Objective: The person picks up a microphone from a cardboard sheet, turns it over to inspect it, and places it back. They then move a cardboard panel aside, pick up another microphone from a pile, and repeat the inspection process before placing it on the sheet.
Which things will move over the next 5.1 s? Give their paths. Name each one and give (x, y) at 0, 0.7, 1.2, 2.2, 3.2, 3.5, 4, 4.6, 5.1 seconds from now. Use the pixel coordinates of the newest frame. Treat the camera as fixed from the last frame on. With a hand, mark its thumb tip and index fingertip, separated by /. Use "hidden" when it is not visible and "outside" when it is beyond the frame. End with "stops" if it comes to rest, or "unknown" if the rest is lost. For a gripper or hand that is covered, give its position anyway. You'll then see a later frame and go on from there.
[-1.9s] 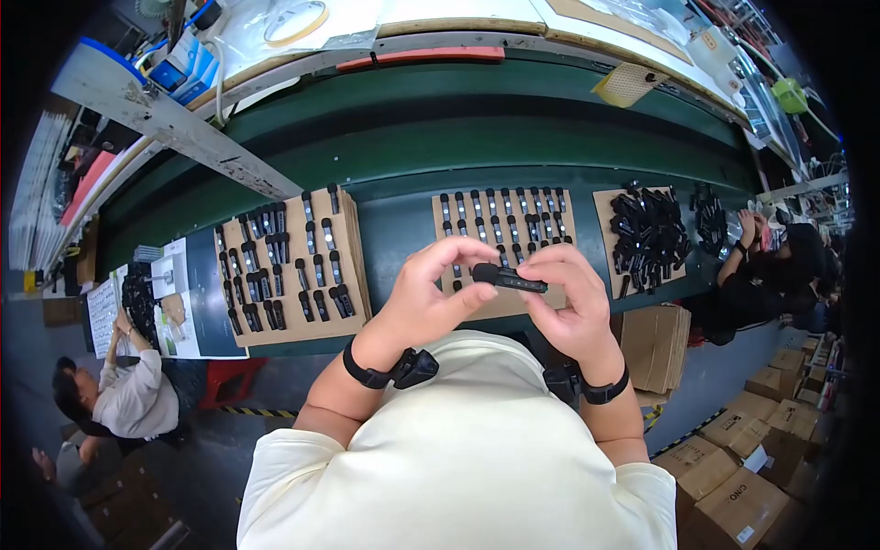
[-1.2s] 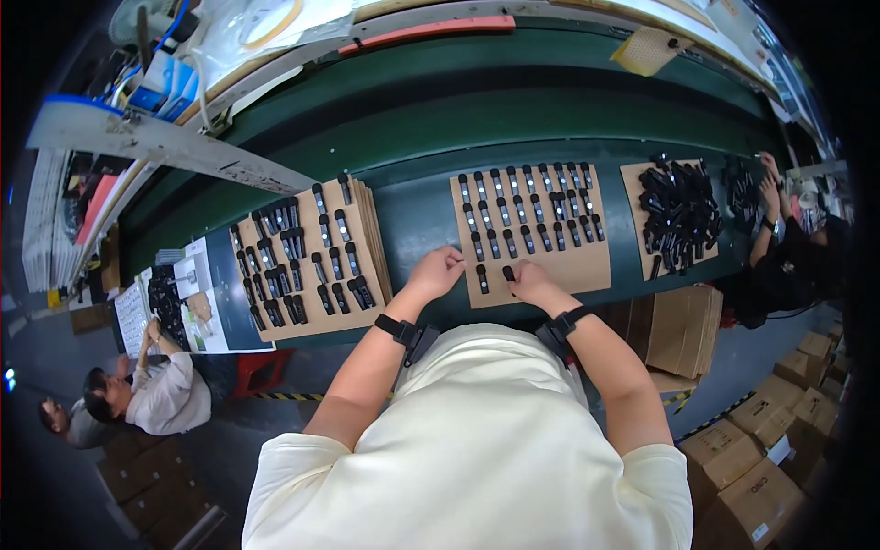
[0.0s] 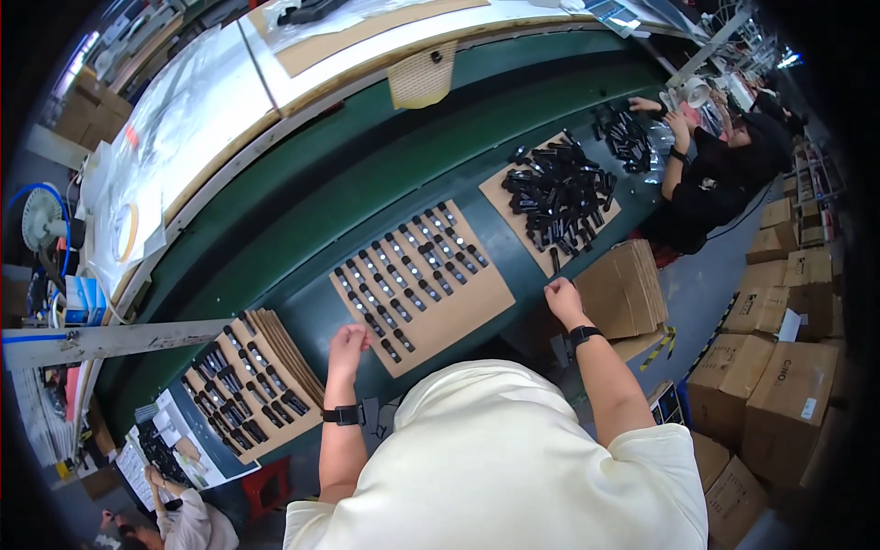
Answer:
small black microphone: (554, 260) (543, 259) (441, 321) (368, 357) (371, 378) (377, 368) (387, 355) (423, 330) (420, 326)
left hand: (361, 328)/(365, 329) (452, 289)/(450, 286) (429, 339)/(421, 316) (376, 365)/(364, 346) (387, 374)/(374, 356) (391, 366)/(382, 350) (396, 360)/(392, 339) (384, 365)/(380, 363) (367, 347)/(357, 339)
right hand: (545, 289)/(550, 289) (545, 268)/(549, 261) (454, 328)/(449, 310) (396, 345)/(378, 335) (409, 371)/(396, 351) (405, 361)/(397, 346) (410, 352)/(410, 339) (430, 335)/(439, 331) (426, 330)/(437, 324)

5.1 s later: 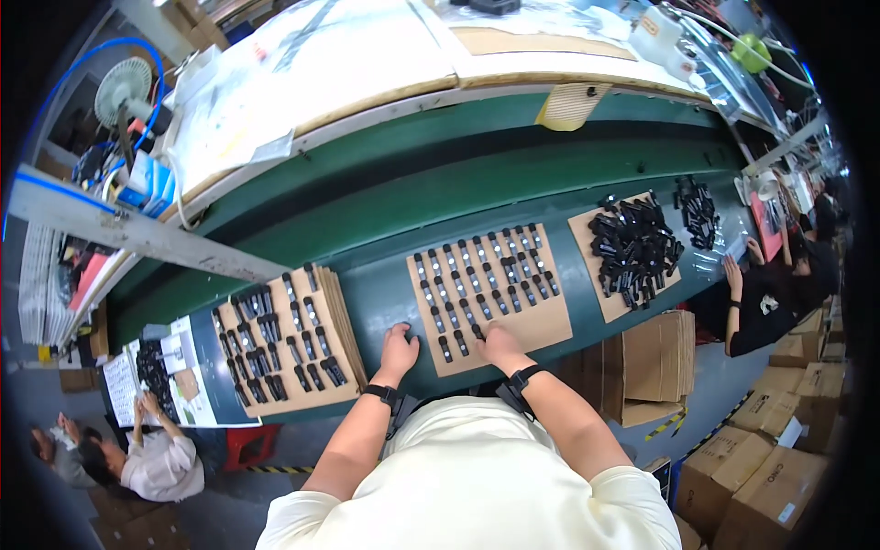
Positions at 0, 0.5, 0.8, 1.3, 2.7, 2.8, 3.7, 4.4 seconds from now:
small black microphone: hidden hidden hidden hidden hidden hidden (546, 267) (473, 337)
left hand: (416, 338)/(407, 328) (407, 332)/(399, 327) (396, 347)/(386, 342) (396, 366)/(371, 363) (388, 377)/(361, 378) (397, 372)/(369, 369) (409, 343)/(385, 332) (464, 351)/(464, 331)
right hand: (479, 339)/(489, 336) (566, 304)/(568, 302) (618, 208)/(623, 184) (578, 147)/(583, 113) (587, 196)/(593, 184) (600, 199)/(603, 187) (536, 268)/(534, 265) (491, 349)/(485, 332)

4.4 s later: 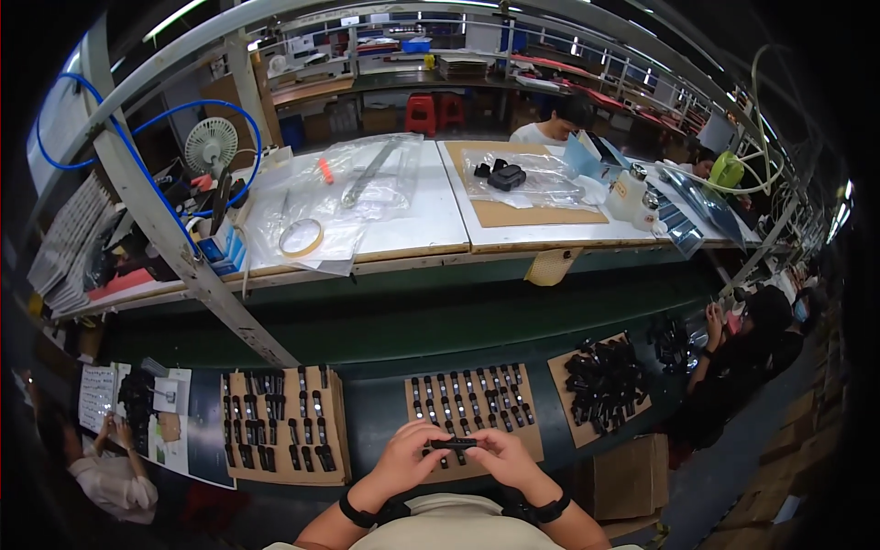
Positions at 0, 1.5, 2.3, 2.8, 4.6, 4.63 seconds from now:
small black microphone: (454, 443) (462, 422) (474, 456) (473, 456) hidden hidden
left hand: (445, 452)/(447, 436) (452, 434)/(453, 416) (397, 460)/(396, 461) (398, 464)/(397, 465) (481, 449)/(489, 429) (480, 450)/(487, 430)
right hand: (467, 454)/(464, 442) (471, 431)/(468, 415) (471, 458)/(476, 458) (471, 460)/(476, 457) (498, 450)/(504, 436) (497, 450)/(503, 436)

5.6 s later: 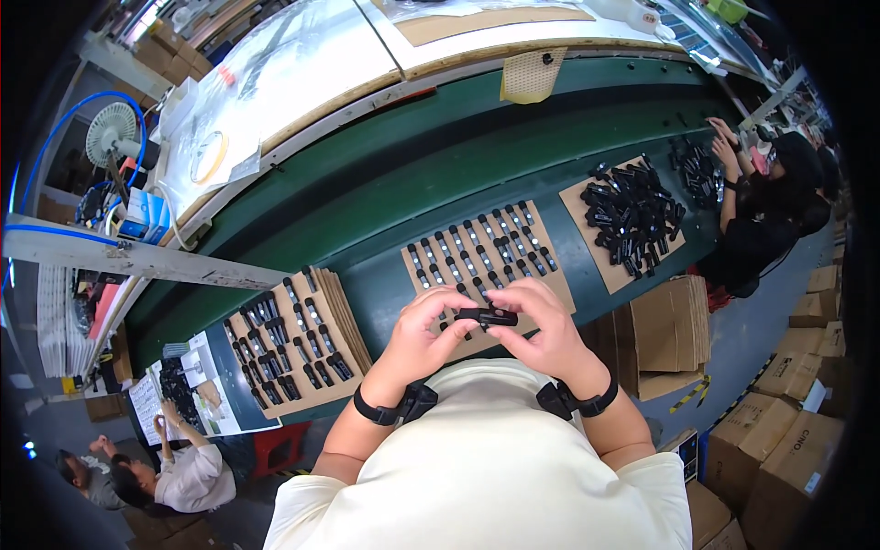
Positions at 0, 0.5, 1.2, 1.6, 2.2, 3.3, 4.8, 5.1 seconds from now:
small black microphone: (487, 316) (536, 299) (509, 304) stops
small black microphone: hidden hidden hidden hidden (614, 252) (471, 328) (469, 333) (489, 304)
left hand: (474, 328)/(469, 308) (432, 307)/(430, 296) unknown
right hand: (496, 328)/(497, 304) (532, 307)/(537, 300) (506, 314)/(513, 307) (545, 289)/(549, 288) (603, 262)/(610, 261) (497, 334)/(498, 309) (493, 337)/(495, 314) (512, 311)/(511, 296)

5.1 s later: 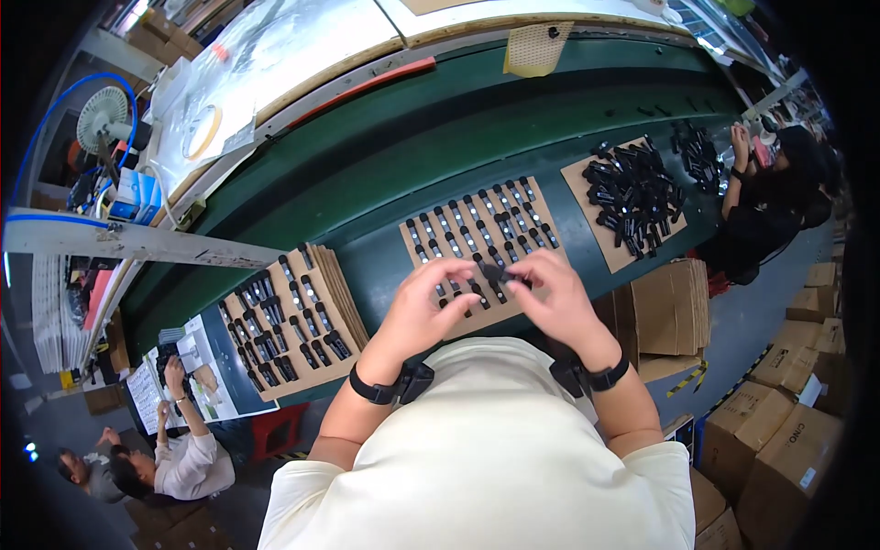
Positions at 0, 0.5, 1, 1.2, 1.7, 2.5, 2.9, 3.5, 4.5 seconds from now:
small black microphone: (500, 275) (532, 282) stops
small black microphone: hidden hidden hidden hidden (619, 244) (549, 239) (492, 290) (487, 298) (538, 269)
left hand: (472, 297)/(472, 276) (433, 294)/(432, 276) (428, 296)/(425, 283) unknown
right hand: (518, 286)/(518, 271) (529, 292)/(537, 288) (522, 288)/(531, 285) (521, 288)/(529, 284) (605, 246)/(612, 248) (554, 256)/(556, 241) (509, 302)/(504, 277) (503, 308)/(501, 287) (535, 280)/(539, 272)

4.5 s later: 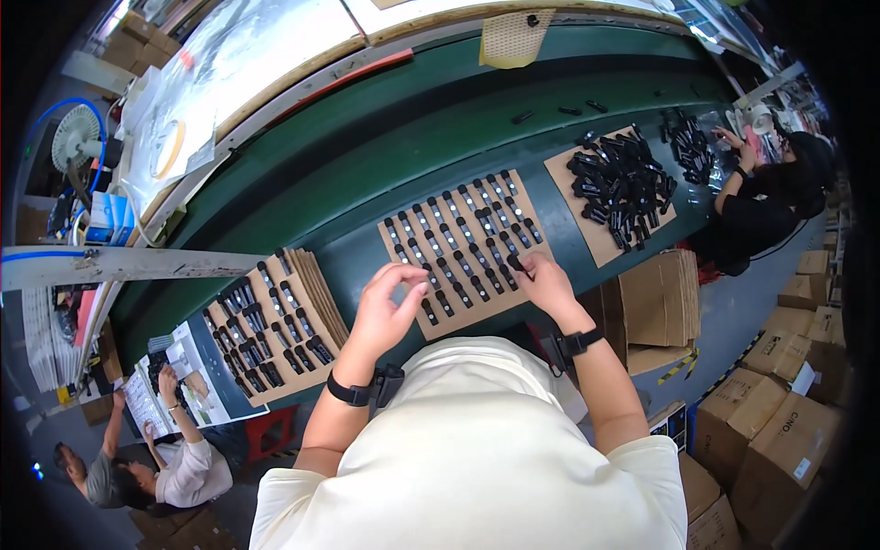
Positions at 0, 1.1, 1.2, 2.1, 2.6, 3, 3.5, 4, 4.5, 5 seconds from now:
small black microphone: (523, 117) (523, 117) (523, 117) (481, 124) (461, 268) (451, 311) (540, 265) stops
small black microphone: (595, 106) (595, 106) (595, 106) (595, 106) (595, 106) (595, 106) (595, 106) (595, 106) (595, 106) (493, 94)
left hand: (424, 290)/(424, 278) (417, 285)/(416, 279) (416, 286)/(414, 279) (412, 282)/(408, 276) (442, 281)/(440, 269) (453, 302)/(451, 286) (398, 281)/(396, 273) (397, 275)/(394, 269) (383, 260)/(382, 256) (363, 273)/(360, 270)
right hand: (516, 277)/(521, 269) (542, 222)/(544, 215) (543, 192)/(544, 183) (485, 155)/(482, 142) (478, 277)/(473, 259) (482, 303)/(477, 283) (538, 274)/(543, 269) (537, 266)/(543, 259) (526, 171)/(528, 161) (508, 144)/(510, 133)

